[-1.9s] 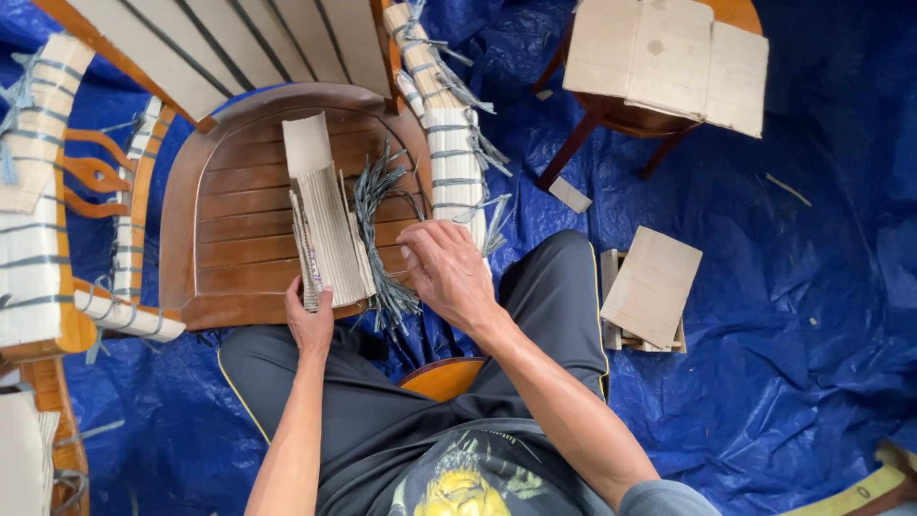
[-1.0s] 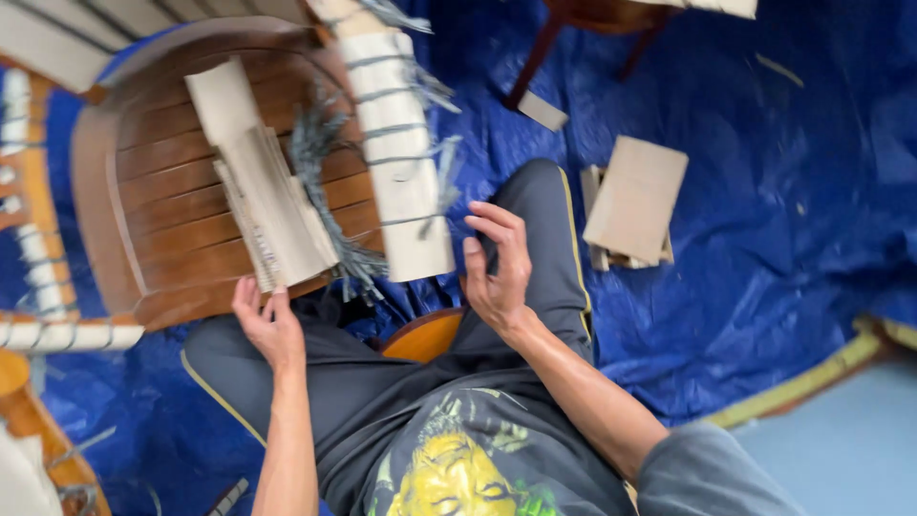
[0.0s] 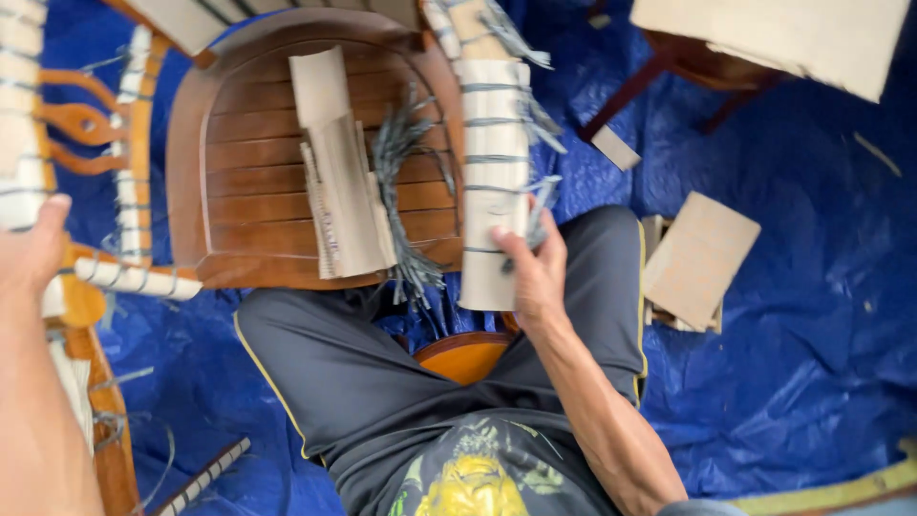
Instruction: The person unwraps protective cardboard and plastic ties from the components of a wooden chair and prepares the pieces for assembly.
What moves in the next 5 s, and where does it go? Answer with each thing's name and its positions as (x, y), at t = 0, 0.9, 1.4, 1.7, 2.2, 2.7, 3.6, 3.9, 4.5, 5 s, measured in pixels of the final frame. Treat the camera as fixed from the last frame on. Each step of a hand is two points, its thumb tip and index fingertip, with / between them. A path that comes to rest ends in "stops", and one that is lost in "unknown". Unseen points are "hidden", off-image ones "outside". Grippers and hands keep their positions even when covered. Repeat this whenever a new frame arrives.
wooden armchair wrapped in cardboard: (279, 151) (312, 126) (352, 87) stops
stack of corrugated cardboard strips: (342, 179) (342, 179) (342, 179) (342, 179) (327, 129) (334, 140) stops
bundle of grey plastic ties: (393, 193) (393, 193) (393, 193) (393, 193) (406, 126) (448, 192) (437, 235) (436, 243) (437, 245) (459, 229)
single grey plastic tie: hidden hidden hidden hidden hidden hidden hidden hidden (380, 237) (324, 278)
left hand: (57, 215)/(42, 216) (119, 196)/(54, 212) (124, 210)/outside (368, 197)/(322, 181) (356, 194)/(324, 180) (367, 270)/(342, 254) (434, 301)/(432, 286) (389, 312)/(385, 294) (385, 266)/(389, 254) (234, 261)/(238, 240)
right hand: (500, 231)/(514, 193) (548, 70)/(548, 45) (641, 103)/(630, 89) (454, 191)/(460, 182) (409, 160)/(425, 150) (443, 229)/(448, 223) (449, 313)/(449, 304) (446, 320)/(444, 314) (441, 328)/(442, 322) (456, 279)/(457, 279)

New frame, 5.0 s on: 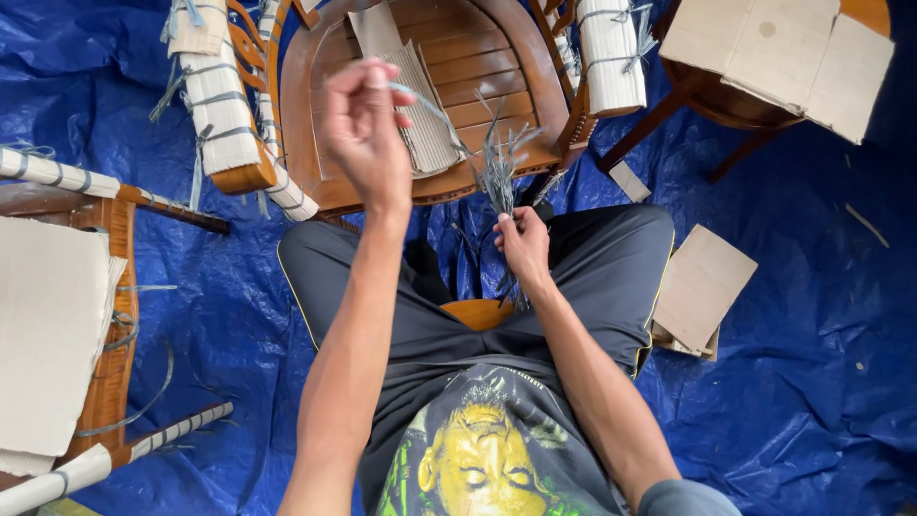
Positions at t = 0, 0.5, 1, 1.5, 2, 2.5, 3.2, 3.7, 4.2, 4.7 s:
bundle of grey plastic ties: (502, 193) (464, 88) stops
single grey plastic tie: (437, 115) (429, 145) (582, 119) (611, 83) (629, 87) (633, 77) (661, 80) stops
left hand: (380, 76)/(385, 64) (395, 136)/(397, 130) (538, 110)/(538, 110) (567, 79)/(567, 82) (602, 85)/(599, 79) (626, 89)/(633, 73) (668, 73)/(672, 64) (668, 78)/(665, 71) (656, 74)/(655, 71) (650, 77)/(653, 69)
right hand: (503, 213)/(502, 217) (449, 122)/(434, 121) (620, 119)/(613, 132) (671, 84)/(660, 86) (661, 85)/(660, 78) (634, 83)/(639, 77) (640, 84)/(636, 83) (674, 83)/(661, 91) (654, 97)/(658, 93) (667, 90)/(672, 80)

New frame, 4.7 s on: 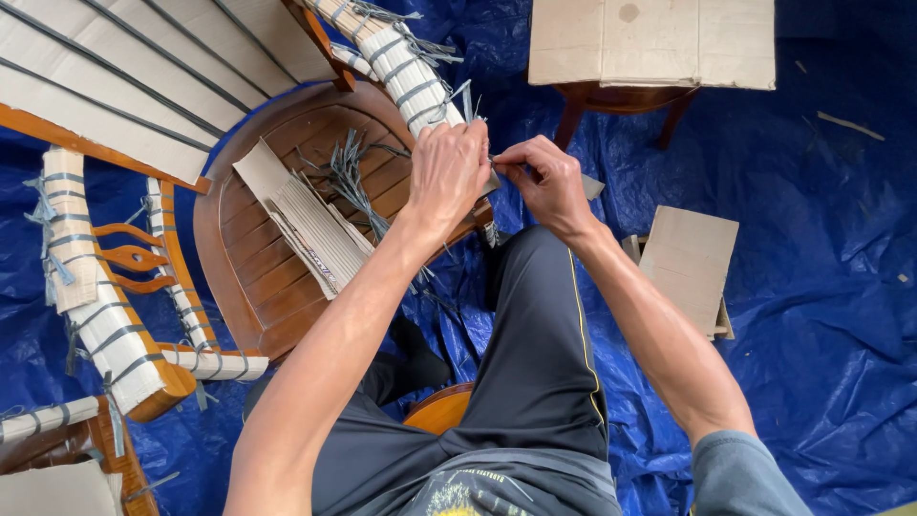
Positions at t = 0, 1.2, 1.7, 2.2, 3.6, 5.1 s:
left hand: (483, 157)/(479, 153) (494, 165)/(481, 166) (478, 153)/(477, 156) (455, 142)/(457, 153) (483, 145)/(477, 143) (478, 166)/(472, 160)
right hand: (502, 167)/(500, 158) (500, 171)/(501, 161) (514, 163)/(518, 157) (509, 157)/(511, 159) (488, 149)/(486, 150) (485, 166)/(483, 155)

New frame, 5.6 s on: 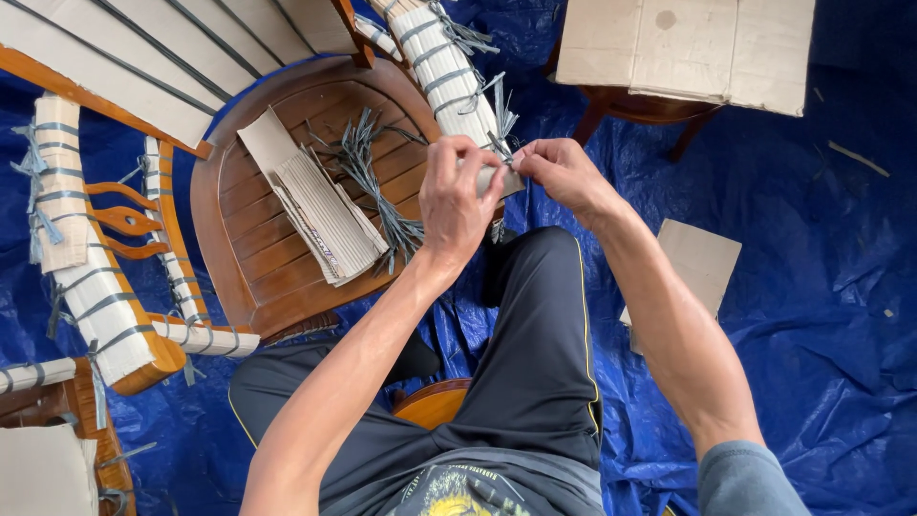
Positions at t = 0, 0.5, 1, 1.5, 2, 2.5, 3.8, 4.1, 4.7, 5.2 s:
left hand: (501, 167)/(486, 152) (512, 174)/(499, 171) (513, 174)/(500, 172) (511, 169)/(500, 172) (510, 163)/(501, 162) (505, 172)/(500, 169) (506, 172)/(498, 172) (505, 170)/(497, 170) (496, 186)/(494, 177) (458, 283)/(451, 245)
right hand: (519, 164)/(513, 171) (514, 153)/(515, 169) (513, 154)/(521, 168) (515, 156)/(515, 169) (515, 151)/(514, 163) (522, 146)/(521, 154) (515, 130)/(518, 142) (515, 131)/(515, 144) (556, 266)/(560, 271) (543, 330)/(551, 330)

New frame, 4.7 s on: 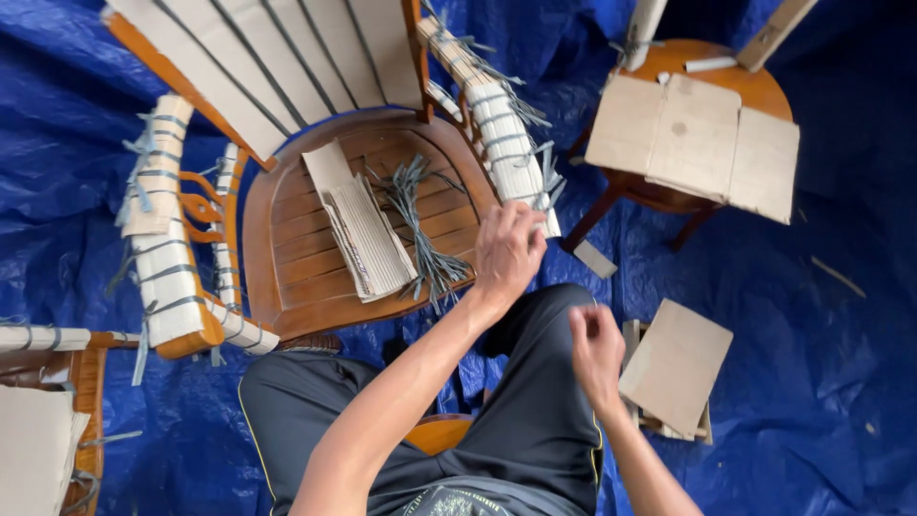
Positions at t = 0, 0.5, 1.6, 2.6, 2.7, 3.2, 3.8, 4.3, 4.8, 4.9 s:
bundle of grey plastic ties: (414, 225) (414, 225) (395, 215) (355, 214) (355, 214) (355, 214) (402, 228) (421, 223) (435, 217) (435, 217)
single grey plastic tie: hidden hidden hidden (400, 195) (395, 198) (362, 256) (358, 231) (327, 215) (260, 256) (290, 284)
left hand: (538, 229)/(538, 221) (489, 309)/(492, 273) (273, 376)/(258, 361) (280, 372)/(268, 358) (282, 369)/(270, 354) (358, 304)/(335, 272) (358, 247)/(363, 251) (315, 212)/(325, 209) (256, 254)/(268, 252) (280, 283)/(292, 280)
right hand: (575, 310)/(578, 316) (556, 367)/(563, 369) (416, 241)/(435, 218) (408, 204)/(415, 206) (402, 206)/(408, 209) (375, 266)/(380, 259) (417, 253)/(428, 238) (434, 241)/(444, 237) (373, 234)/(382, 214) (328, 276)/(326, 260)

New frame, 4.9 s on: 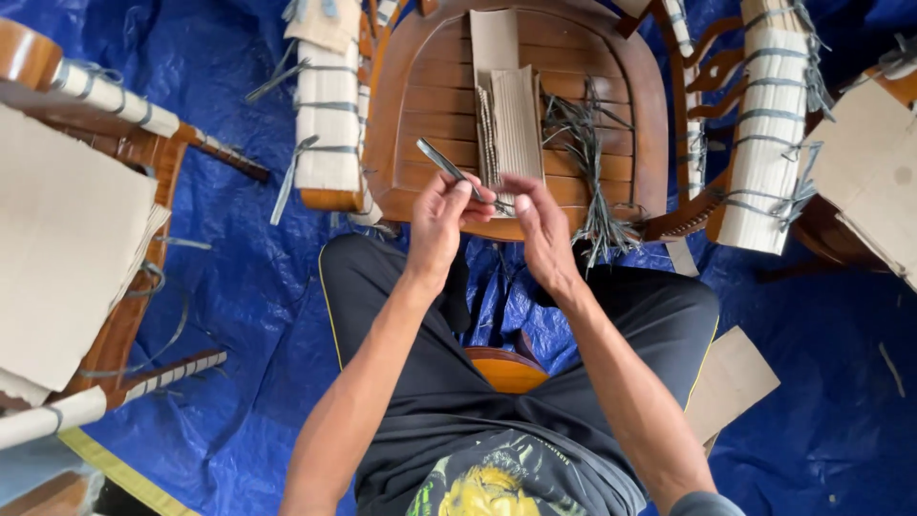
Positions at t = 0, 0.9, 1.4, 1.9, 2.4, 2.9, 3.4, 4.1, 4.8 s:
single grey plastic tie: (470, 186) (504, 345) (515, 326) (484, 307) (365, 184) (343, 176) (330, 167) (281, 163) (265, 157)
left hand: (461, 180)/(473, 182) (512, 364)/(510, 342) (496, 310)/(488, 317) (460, 276)/(464, 293) (304, 168)/(324, 184) (292, 181)/(290, 181) (268, 159)/(274, 169) (256, 158)/(250, 163) (256, 168)/(243, 151)
right hand: (521, 197)/(516, 175) (505, 343)/(500, 342) (535, 333)/(531, 349) (505, 330)/(505, 337) (404, 179)/(412, 188) (374, 172)/(374, 170) (346, 175)/(342, 166) (309, 176)/(301, 165) (291, 172)/(285, 151)

